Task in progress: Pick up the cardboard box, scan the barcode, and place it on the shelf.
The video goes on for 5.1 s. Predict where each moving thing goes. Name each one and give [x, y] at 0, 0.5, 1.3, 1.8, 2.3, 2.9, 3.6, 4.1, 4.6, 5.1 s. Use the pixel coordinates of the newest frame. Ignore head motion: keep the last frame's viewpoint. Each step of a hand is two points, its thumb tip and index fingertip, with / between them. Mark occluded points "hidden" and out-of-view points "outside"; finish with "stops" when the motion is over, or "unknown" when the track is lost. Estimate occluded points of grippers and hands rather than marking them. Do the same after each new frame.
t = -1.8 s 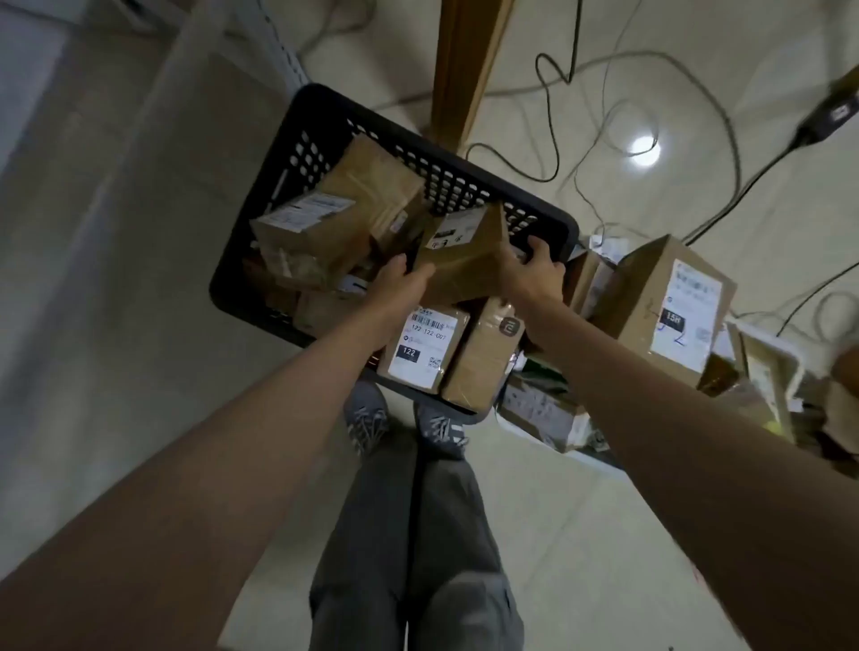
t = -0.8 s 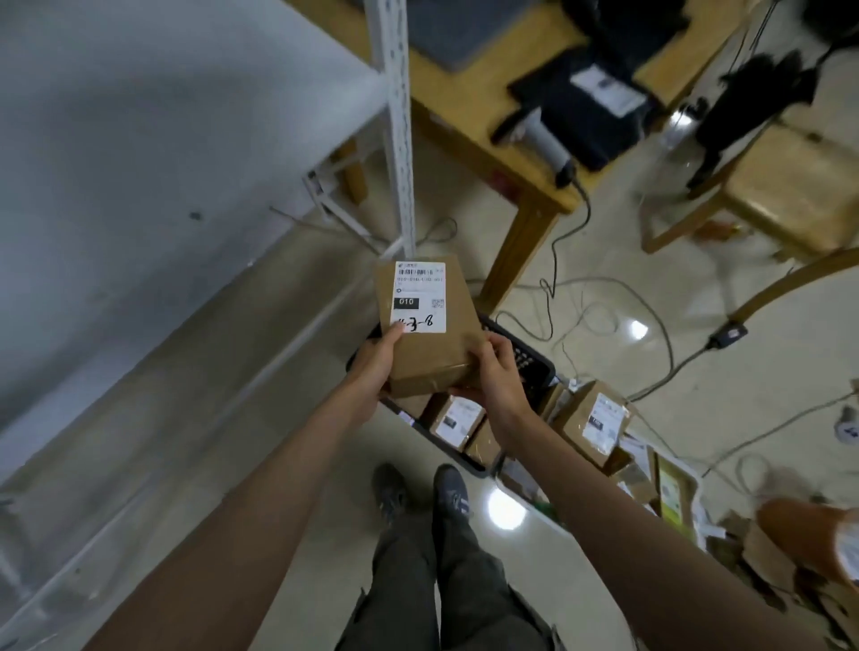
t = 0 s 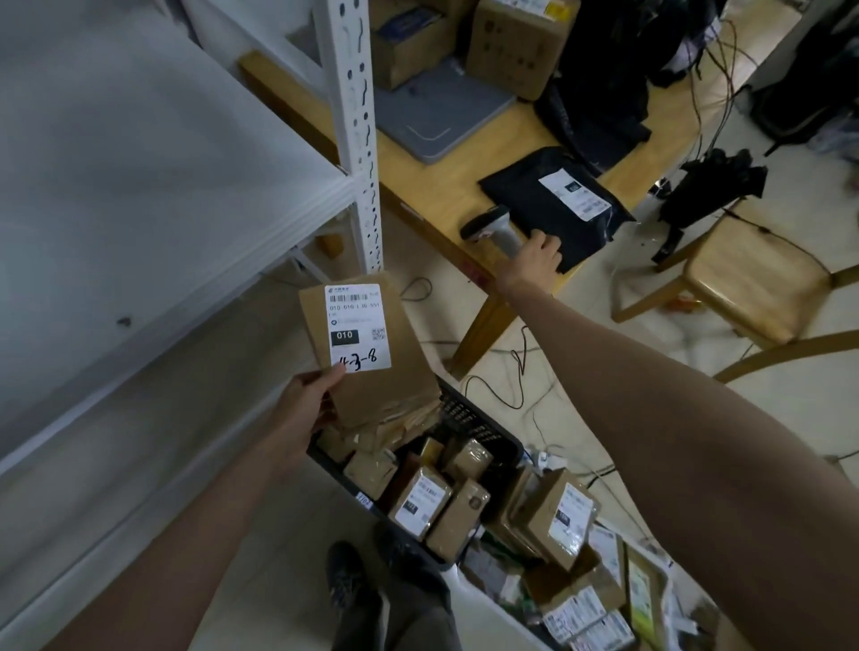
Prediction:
cardboard box marked 4-3-8: [368, 349] [373, 351] [93, 550] outside outside hidden hidden hidden hidden hidden
handheld barcode scanner: [495, 230] [495, 229] [272, 340] outside outside outside hidden outside outside hidden
left hand: [348, 366]/[351, 373] [348, 371]/[337, 378] [153, 509]/[134, 496] outside outside outside unknown
right hand: [508, 270]/[534, 237] [510, 264]/[521, 243] [279, 393]/[277, 351] outside outside outside outside outside outside outside

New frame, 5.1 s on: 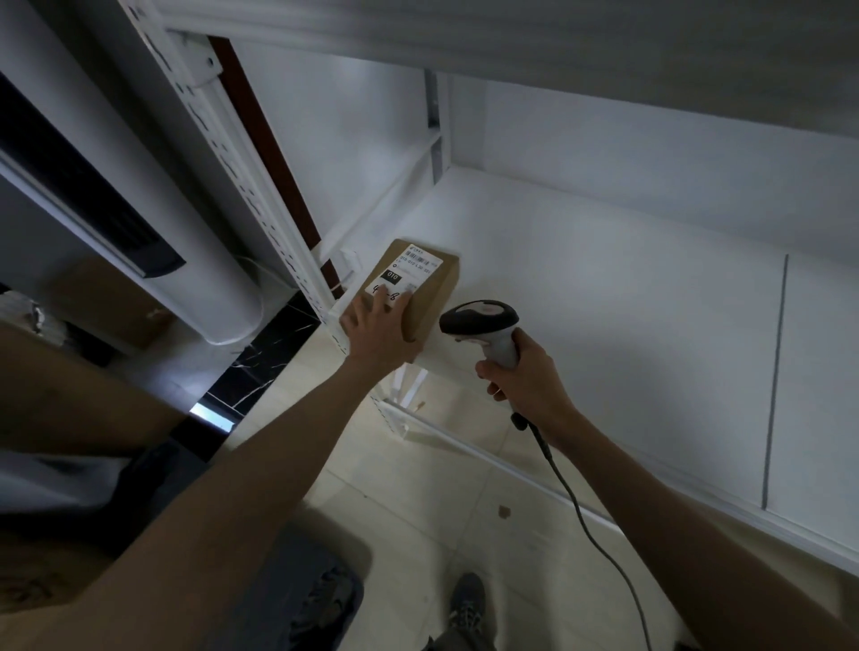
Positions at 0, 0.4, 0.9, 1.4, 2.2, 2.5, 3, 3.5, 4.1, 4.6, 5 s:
cardboard box marked 4-3-8: [404, 294] [391, 280] [385, 276] stops
handheld barcode scanner: [485, 329] [482, 331] [507, 339] outside outside outside outside outside outside outside outside
left hand: [420, 345]/[405, 293] [400, 323]/[393, 273] [430, 328]/[414, 269] [721, 533]/[733, 484] outside outside outside outside outside outside outside
right hand: [480, 363]/[489, 342] [476, 367]/[485, 345] [502, 375]/[511, 354] [834, 640]/[845, 624] outside outside outside outside outside outside outside

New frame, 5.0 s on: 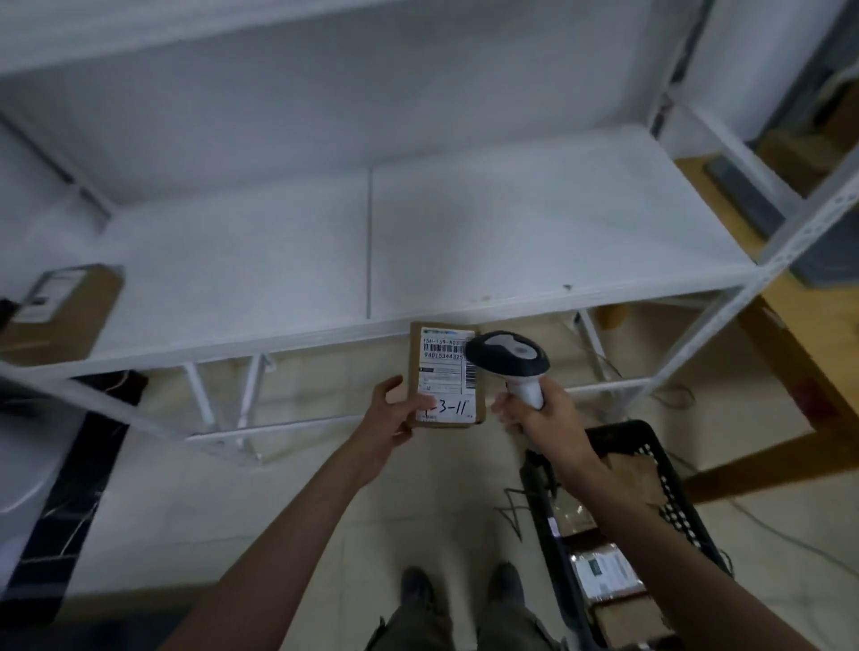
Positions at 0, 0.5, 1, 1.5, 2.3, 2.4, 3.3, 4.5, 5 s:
small cardboard box marked 4-3-11: [446, 375] [347, 357] [353, 349] [198, 334] [104, 308] [104, 307] [99, 308] [90, 312] [90, 312]
handheld barcode scanner: [511, 365] [411, 345] [418, 325] [290, 287] [178, 289] [179, 288] [178, 287] [215, 295] [442, 369]
left hand: [440, 402]/[408, 382] [366, 390]/[312, 361] [370, 382]/[317, 351] [197, 359]/[176, 361] [80, 313]/[87, 322] [72, 310]/[76, 323] [124, 331]/[130, 317] [146, 322]/[165, 302] [378, 369]/[398, 345]
right hand: [503, 399]/[506, 394] [409, 368]/[419, 376] [410, 350]/[423, 360] [293, 324]/[297, 301] [178, 318]/[184, 302] [178, 316]/[184, 302] [178, 315]/[182, 303] [212, 327]/[219, 315] [431, 404]/[434, 394]

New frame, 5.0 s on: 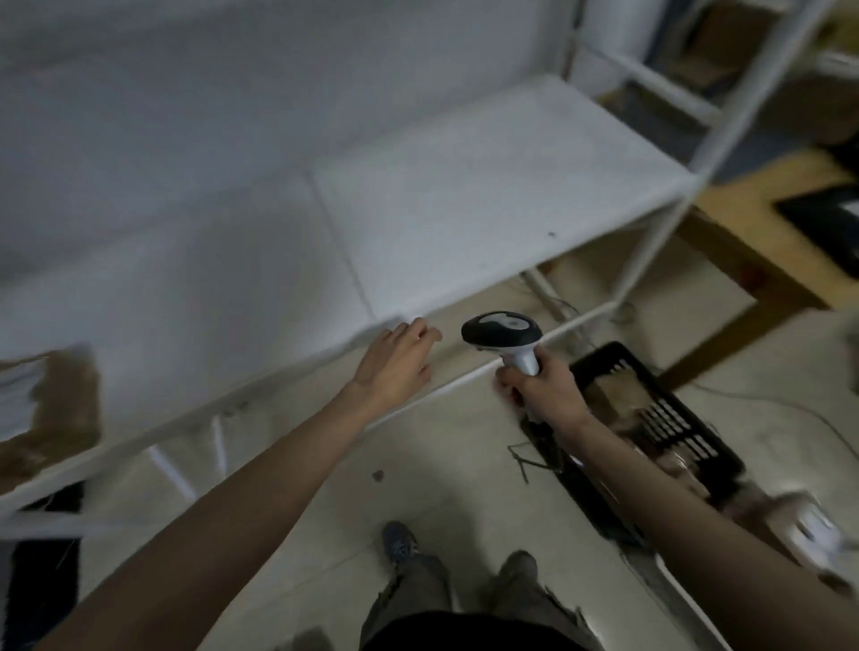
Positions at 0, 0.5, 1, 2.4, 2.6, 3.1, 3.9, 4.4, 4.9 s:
cardboard box marked 3-3-2: [799, 534] [799, 534] [799, 534] [808, 540] [814, 545] [827, 546] [796, 487] [748, 423] [686, 364]
handheld barcode scanner: [505, 340] [816, 450] [857, 509] outside outside outside outside outside [807, 391]
left hand: [428, 362]/[438, 333] [656, 423]/[670, 401] [742, 457]/[757, 443] [797, 547]/[775, 529] [798, 550]/[775, 527] [809, 557]/[779, 529] [766, 513]/[735, 473] [726, 461]/[688, 419] [667, 405]/[626, 374]
right hand: [505, 376]/[506, 366] [797, 466]/[795, 464] [830, 523]/[840, 522] [842, 583]/[848, 584] [848, 591]/[851, 592] outside outside [852, 490]/[847, 484] [779, 429]/[781, 416]

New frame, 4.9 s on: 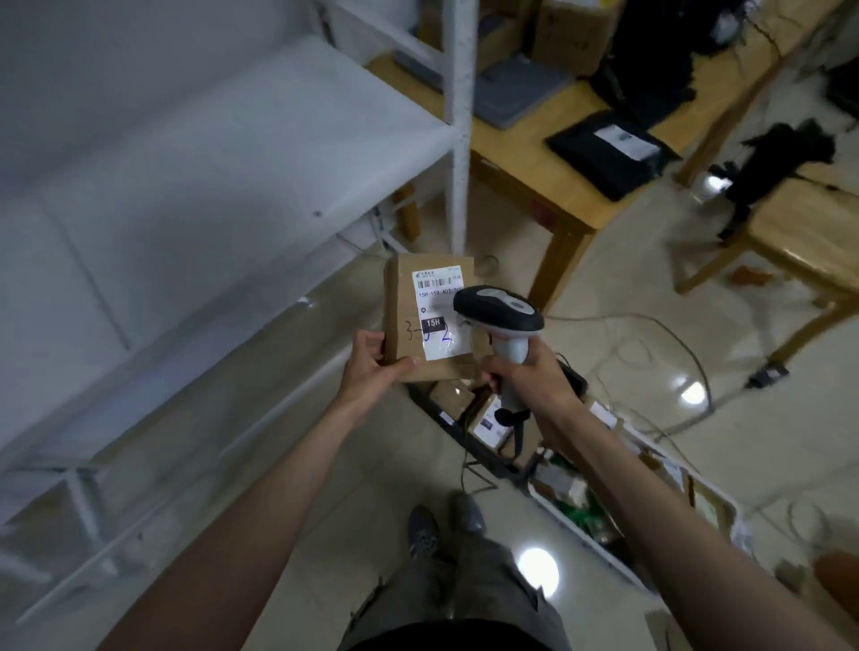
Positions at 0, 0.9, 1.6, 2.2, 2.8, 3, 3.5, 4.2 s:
cardboard box marked 3-3-2: [434, 317] outside outside stops
handheld barcode scanner: [501, 321] outside outside outside [351, 464] [521, 540] [772, 640] [741, 553]
left hand: [419, 361]/[387, 341] outside outside outside [302, 514]/[297, 478] [444, 555]/[440, 513] [648, 599]/[644, 559] [664, 512]/[647, 477]
right hand: [482, 363]/[489, 349] outside outside outside [337, 498]/[342, 489] [498, 570]/[505, 559] outside/[746, 644] [725, 566]/[725, 563]

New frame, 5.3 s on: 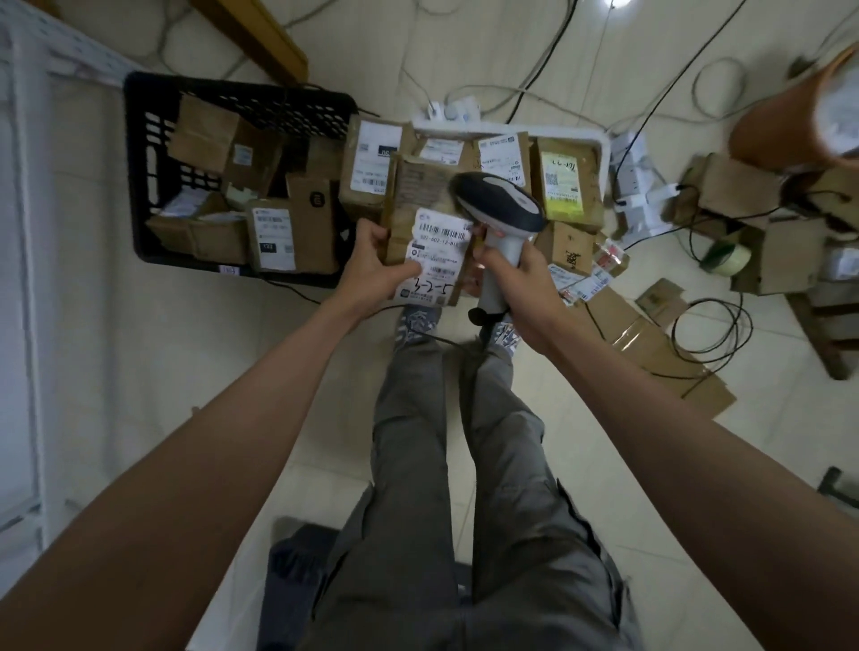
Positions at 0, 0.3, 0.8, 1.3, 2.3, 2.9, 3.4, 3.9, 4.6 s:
taped cardboard box marked 3-2-5: [429, 231] [403, 242] [374, 181] [314, 173] outside outside outside outside outside
handheld barcode scanner: [499, 219] [515, 217] [442, 255] [405, 192] hidden outside outside outside outside
left hand: [416, 268]/[388, 244] [384, 303]/[335, 263] [364, 259]/[290, 205] [294, 236]/[226, 193] outside outside outside outside outside
right hand: [475, 252]/[476, 238] [482, 269]/[481, 250] [414, 333]/[432, 306] [383, 291]/[403, 261] unknown

